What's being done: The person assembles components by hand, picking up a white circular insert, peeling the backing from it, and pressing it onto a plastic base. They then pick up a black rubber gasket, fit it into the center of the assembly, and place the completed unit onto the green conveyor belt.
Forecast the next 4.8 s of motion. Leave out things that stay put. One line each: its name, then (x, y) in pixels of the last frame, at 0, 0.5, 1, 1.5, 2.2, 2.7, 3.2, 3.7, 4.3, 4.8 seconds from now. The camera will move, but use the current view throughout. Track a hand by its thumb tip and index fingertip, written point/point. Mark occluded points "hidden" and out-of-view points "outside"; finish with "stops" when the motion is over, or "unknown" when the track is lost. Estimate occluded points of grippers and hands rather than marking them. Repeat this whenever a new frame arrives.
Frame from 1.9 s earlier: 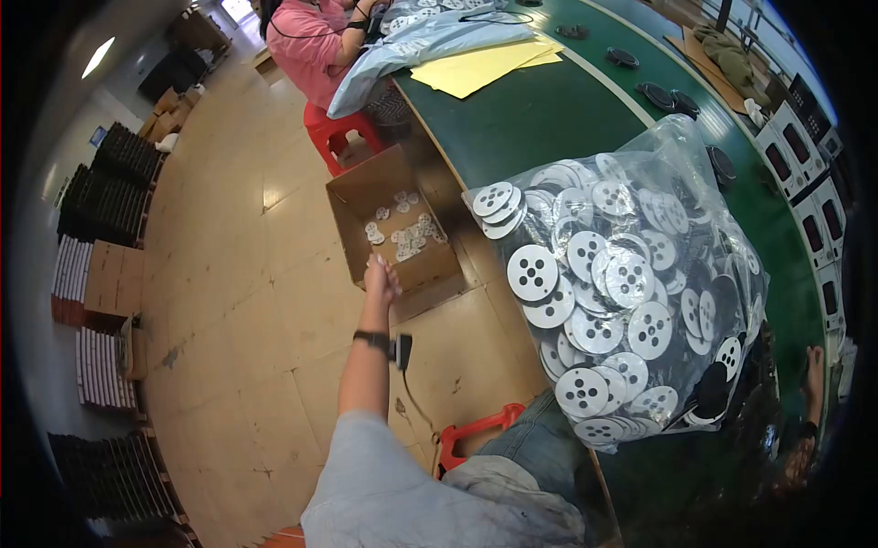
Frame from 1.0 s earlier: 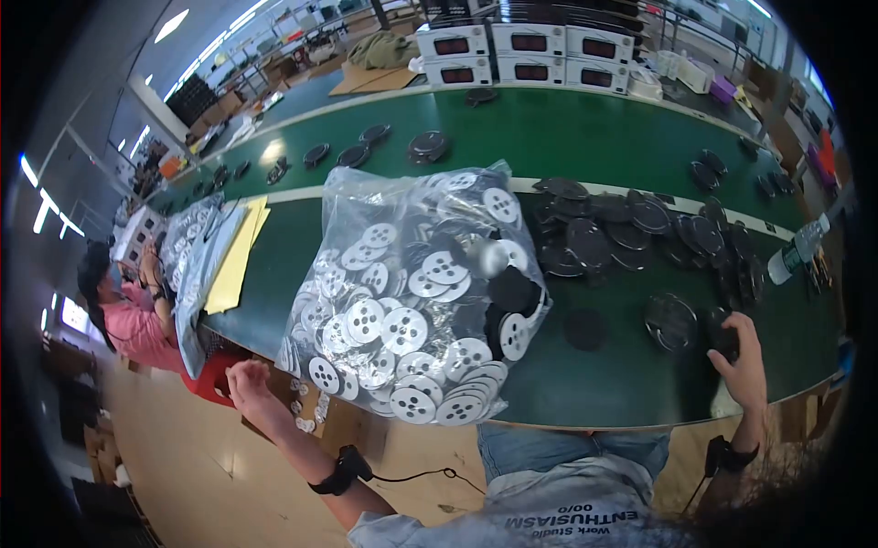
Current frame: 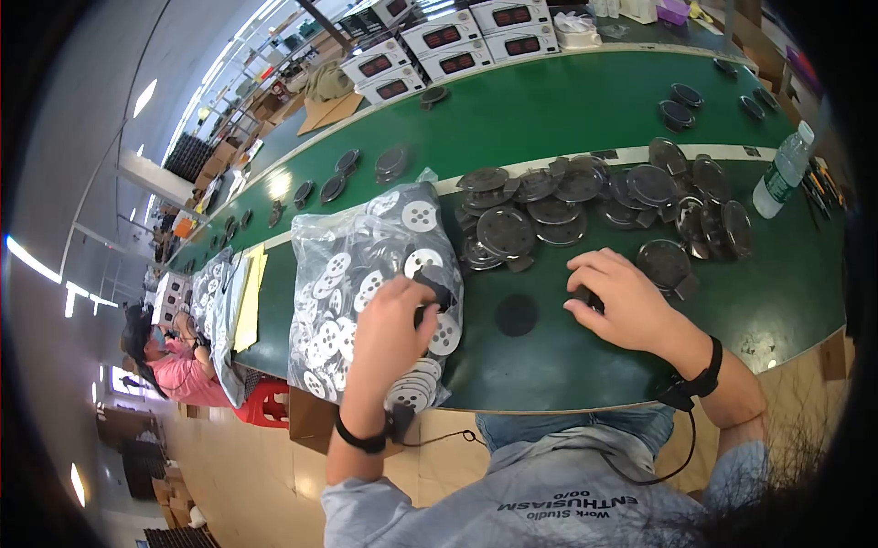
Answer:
black round adhesive pad: (516, 315) (512, 324) (539, 288) (582, 243) (573, 253) (572, 254) (572, 255) (579, 264) (559, 260) (589, 271)
white perforated backing paper: hidden hidden (542, 287) (585, 239) (578, 247) (579, 248) (579, 249) (588, 257) (592, 243) (564, 295)
left hand: (435, 315)/(427, 299) (521, 329)/(512, 307) (537, 306)/(539, 297) (564, 254)/(570, 247) (576, 279)/(576, 268) (576, 280)/(576, 269) (580, 279)/(579, 268) (576, 278)/(576, 271) (540, 253)/(559, 238) (558, 265)/(581, 262)
right hand: (577, 309)/(582, 291) (576, 311)/(581, 304) (564, 294)/(559, 280) (606, 258)/(612, 239) (594, 272)/(593, 258) (597, 272)/(595, 260) (596, 276)/(595, 263) (596, 277)/(606, 266) (611, 237)/(608, 242) (600, 302)/(570, 228)

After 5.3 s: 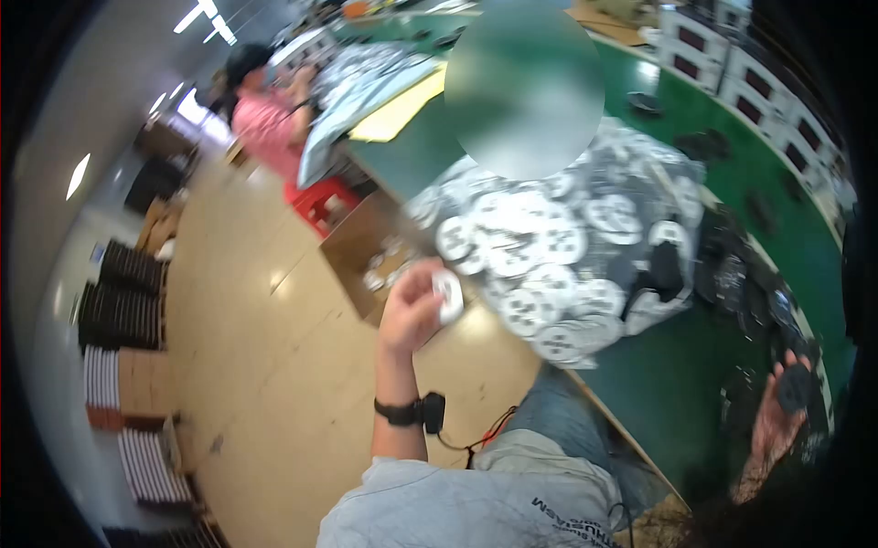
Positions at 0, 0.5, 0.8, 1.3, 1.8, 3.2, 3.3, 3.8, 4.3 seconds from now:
black round adhesive pad: (794, 388) (796, 386) (798, 384) (819, 394) (828, 398) (822, 402) (823, 400) (822, 397) (821, 393)
glossy smoky round plastic base: hidden hidden hidden (838, 278) (798, 256) (765, 363) stops
smoky round plastic base: hidden hidden hidden hidden hidden (649, 114) (652, 120) (660, 126) (682, 129)
left hand: (439, 299)/(440, 274) (366, 269)/(378, 275) (352, 200)/(358, 198) (817, 254)/(818, 234) (790, 279)/(798, 244) (656, 136)/(638, 103) (654, 142)/(642, 110) (656, 146)/(656, 120) (690, 126)/(678, 120)
right hand: (801, 411)/(800, 355) (792, 401)/(814, 371) (803, 406)/(809, 359) (813, 404)/(826, 381) unknown

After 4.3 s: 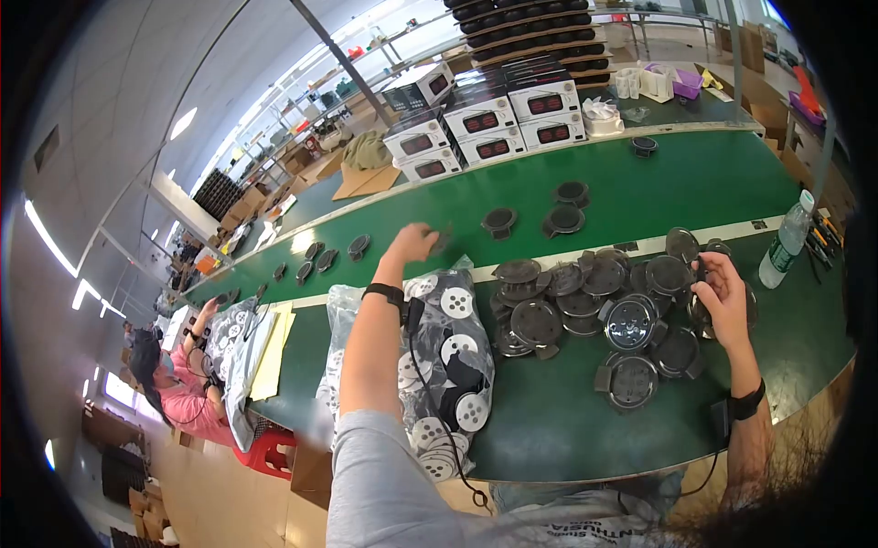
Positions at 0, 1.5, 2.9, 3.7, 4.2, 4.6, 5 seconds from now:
black round adhesive pad: (701, 273) (621, 332) (623, 349) stops
smoky round plastic base: (436, 242) (606, 342) (613, 357) stops
left hand: (438, 236)/(431, 238) (596, 368)/(592, 357) (607, 379)/(601, 340) (609, 384)/(601, 341) (610, 383)/(602, 341) (609, 381)/(603, 353) (610, 384)/(603, 350)
right hand: (698, 287)/(701, 256) (634, 359)/(623, 331) (630, 364)/(623, 344) stops

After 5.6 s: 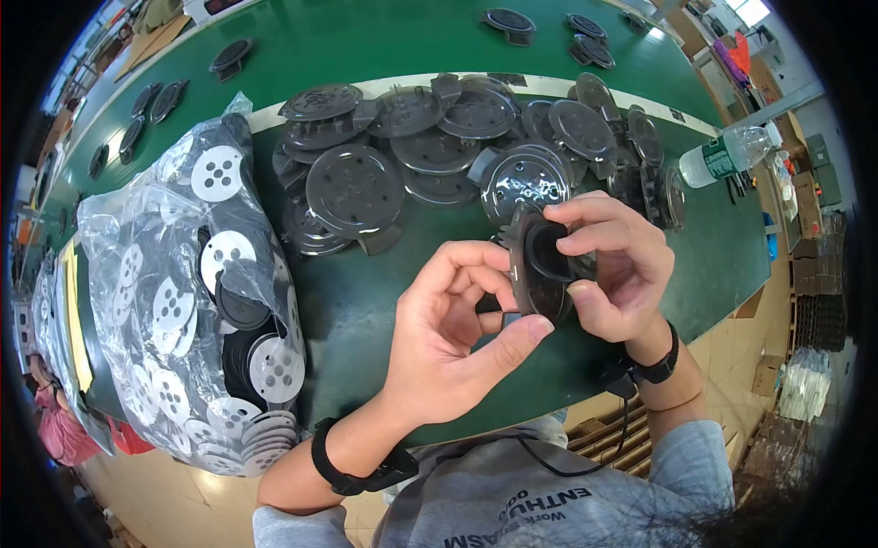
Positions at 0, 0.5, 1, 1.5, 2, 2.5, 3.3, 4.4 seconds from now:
black round adhesive pad: (551, 252) (563, 269) (609, 260) (615, 275) (597, 167) (524, 26) (720, 81) (720, 81)
smoky round plastic base: (539, 266) (560, 269) (607, 261) (615, 274) (598, 167) (524, 28) (721, 82) (721, 82)
black round adhesive pad: hidden (246, 298) (246, 298) (246, 298) (246, 298) (239, 297) (521, 255) (496, 243)
white perforated backing paper: hidden hidden hidden hidden hidden hidden (542, 262) (511, 244)
left hand: (537, 327)/(516, 256) (515, 325)/(499, 242) (499, 313)/(476, 236) (516, 293)/(494, 256) (448, 349)/(440, 301) (251, 327)/(210, 294) (492, 307)/(503, 234) (489, 283)/(492, 266)
right hand: (568, 288)/(567, 243) (539, 314)/(551, 261) (564, 297)/(578, 237) (574, 258)/(558, 256) (585, 194)/(571, 142) (529, 23)/(519, 22) (571, 289)/(561, 246) (536, 283)/(539, 264)

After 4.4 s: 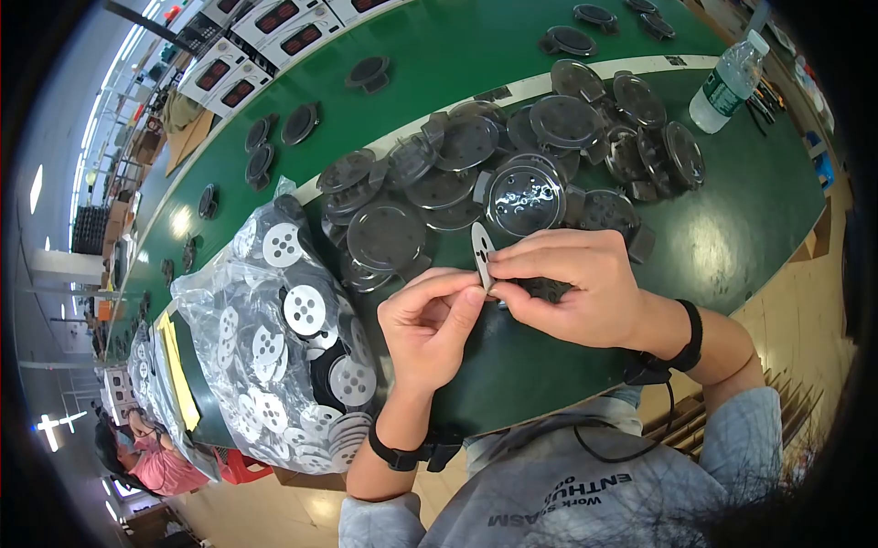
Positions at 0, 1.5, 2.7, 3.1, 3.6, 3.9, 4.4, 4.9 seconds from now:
black round adhesive pad: (481, 258) (472, 262) (470, 266) (468, 272) (477, 275) (475, 276) (478, 278) (489, 269)
white perforated backing paper: (483, 258) (475, 261) (472, 266) (472, 271) (482, 274) (479, 275) hidden hidden
left hand: (476, 291)/(479, 277) (474, 287)/(473, 271) (475, 296)/(470, 278) (475, 296)/(469, 284) (484, 302)/(477, 287) (481, 301)/(474, 289) (479, 303)/(477, 289) (495, 301)/(486, 279)
right hand: (508, 285)/(503, 270) (511, 287)/(499, 271) (511, 288)/(502, 277) (512, 298)/(500, 285) (514, 298)/(511, 288) (515, 301)/(514, 289) (513, 305)/(506, 296) (509, 303)/(513, 294)

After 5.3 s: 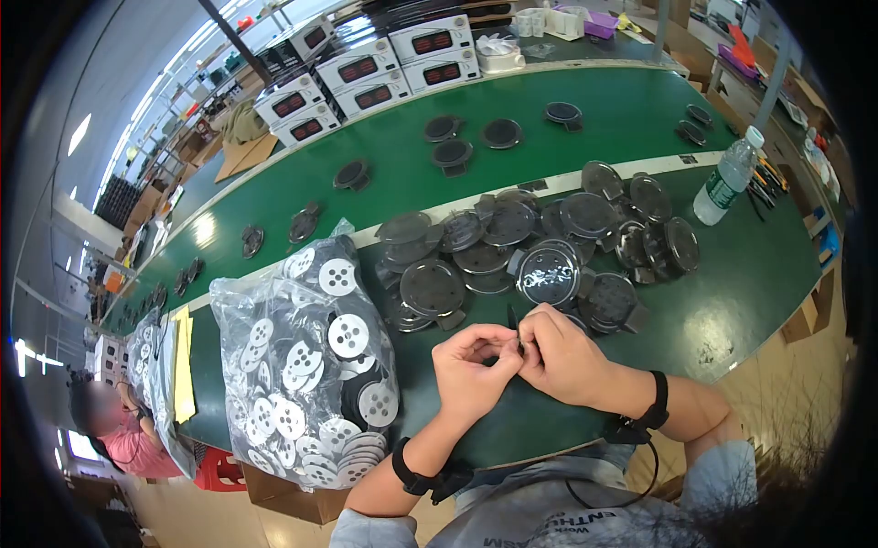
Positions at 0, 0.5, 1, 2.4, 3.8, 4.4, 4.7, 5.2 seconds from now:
black round adhesive pad: (514, 326) (501, 329) (501, 331) (512, 336) (584, 283) (581, 278) (577, 270) (598, 323)
white perforated backing paper: hidden hidden hidden (504, 342) (484, 357) stops
smoky round plastic base: (303, 223) (303, 223) (303, 223) (303, 223) (303, 223) (413, 179) (379, 174) (479, 308)
left hand: (517, 342)/(513, 331) (503, 344)/(496, 332) (510, 354)/(505, 340) (518, 365)/(510, 350) (422, 228)/(413, 227) (413, 201)/(398, 189) (384, 169)/(374, 167) (453, 320)/(443, 268)
right hand: (523, 352)/(531, 338) (525, 346)/(519, 336) (525, 350)/(526, 339) (530, 352)/(531, 346) (584, 271)/(570, 258) (589, 253)/(575, 255) (595, 234)/(560, 253) (637, 330)/(588, 284)

